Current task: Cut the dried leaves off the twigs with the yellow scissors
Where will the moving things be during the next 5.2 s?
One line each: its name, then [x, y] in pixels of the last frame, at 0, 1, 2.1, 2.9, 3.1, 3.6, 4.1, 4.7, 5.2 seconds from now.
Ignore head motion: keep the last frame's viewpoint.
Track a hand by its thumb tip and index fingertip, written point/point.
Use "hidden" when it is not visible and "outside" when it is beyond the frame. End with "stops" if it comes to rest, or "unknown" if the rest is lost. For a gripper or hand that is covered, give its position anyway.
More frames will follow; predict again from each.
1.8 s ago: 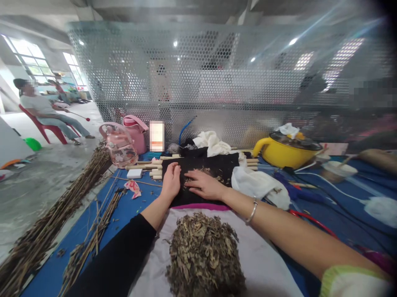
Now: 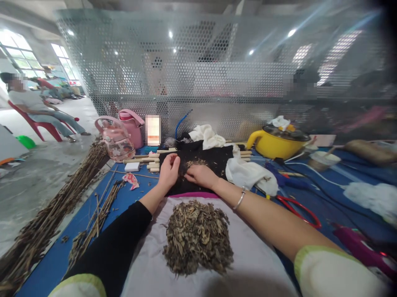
left hand: [179, 156]/[178, 154] [185, 209]/[187, 202] [194, 237]/[192, 207] [188, 179]/[189, 178] [191, 182]/[189, 172] [174, 161]/[178, 161] stops
right hand: [186, 176]/[190, 179] [192, 196]/[194, 206] [206, 238]/[193, 215] [212, 180]/[200, 175] [212, 187]/[206, 171] [190, 176]/[182, 176] [192, 186]/[183, 187] [200, 188]/[200, 169] [202, 178]/[199, 177]

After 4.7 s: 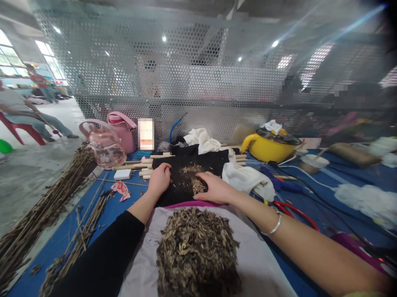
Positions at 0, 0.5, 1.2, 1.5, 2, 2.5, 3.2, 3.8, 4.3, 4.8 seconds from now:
right hand: [196, 197]/[195, 176] [198, 186]/[195, 184] [207, 241]/[194, 242] [223, 240]/[192, 228] [182, 175]/[180, 169] [236, 173]/[228, 164] [205, 187]/[192, 190] [195, 195]/[190, 192] [204, 186]/[200, 188] [210, 221]/[205, 219]

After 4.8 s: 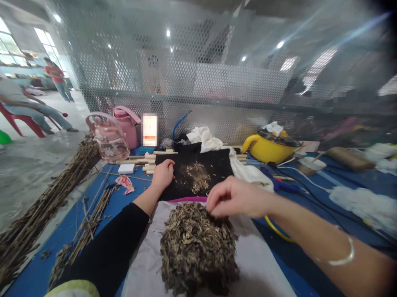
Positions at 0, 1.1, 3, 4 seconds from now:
pile of dried leaves: [198, 246] [207, 256] [200, 277] [213, 270]
left hand: [171, 166]/[174, 166] [197, 233]/[193, 206] [199, 236]/[199, 227] outside/[158, 281]
right hand: [214, 215]/[208, 213] [204, 268]/[194, 222] [206, 281]/[196, 239] outside/[152, 273]

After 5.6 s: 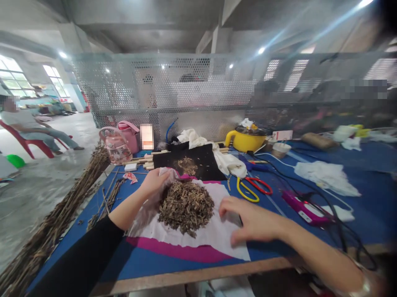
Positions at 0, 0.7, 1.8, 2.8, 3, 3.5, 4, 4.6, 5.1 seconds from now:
magenta cloth with white lining: [186, 216] [179, 214] [184, 219] [179, 218] [177, 214] [179, 221] [177, 208] [192, 207] [194, 198]
pile of dried leaves: [185, 206] [174, 205] [202, 203] hidden hidden hidden [174, 208] hidden hidden
right hand: [231, 241]/[222, 219] [188, 196]/[189, 198] [223, 192]/[212, 209] [198, 184]/[186, 187] [190, 220]/[182, 182] [185, 199]/[184, 201] [191, 190]/[187, 188] [192, 204]/[183, 202] [189, 181]/[186, 185]

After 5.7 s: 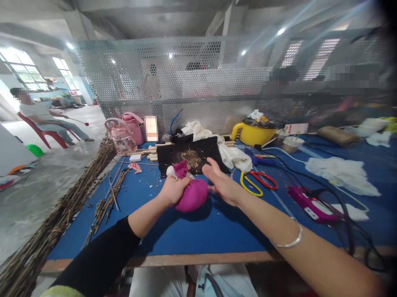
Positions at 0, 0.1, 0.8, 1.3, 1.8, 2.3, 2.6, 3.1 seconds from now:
magenta cloth with white lining: [190, 191] [192, 192] [192, 193] [192, 215] [190, 185] [184, 188] [197, 197] [195, 200]
left hand: [191, 179]/[189, 183] [192, 179]/[190, 182] [190, 174]/[192, 175] [200, 224]/[201, 220] [193, 174]/[195, 177] [181, 166]/[182, 176] [191, 174]/[186, 185] [201, 186]/[199, 198]
right hand: [198, 170]/[204, 159] [192, 187]/[198, 166] [186, 168]/[183, 176] [188, 228]/[186, 199] [187, 163]/[184, 171] [185, 199]/[184, 179] unknown

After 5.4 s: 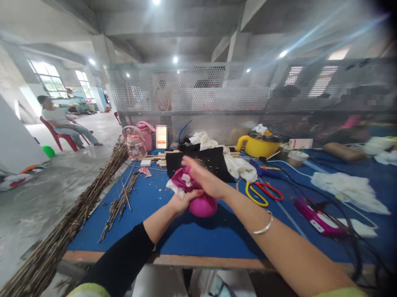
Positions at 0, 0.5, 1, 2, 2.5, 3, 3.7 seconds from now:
magenta cloth with white lining: [197, 196] [198, 196] [191, 185] [206, 207] [208, 196] stops
left hand: [202, 191]/[204, 184] [198, 183]/[195, 183] [186, 174]/[189, 172] unknown
right hand: [191, 168]/[182, 170] [198, 194]/[197, 190] [208, 173]/[207, 160] [199, 186]/[197, 191] [202, 164]/[197, 169] [202, 170]/[196, 177] [199, 194]/[197, 191]

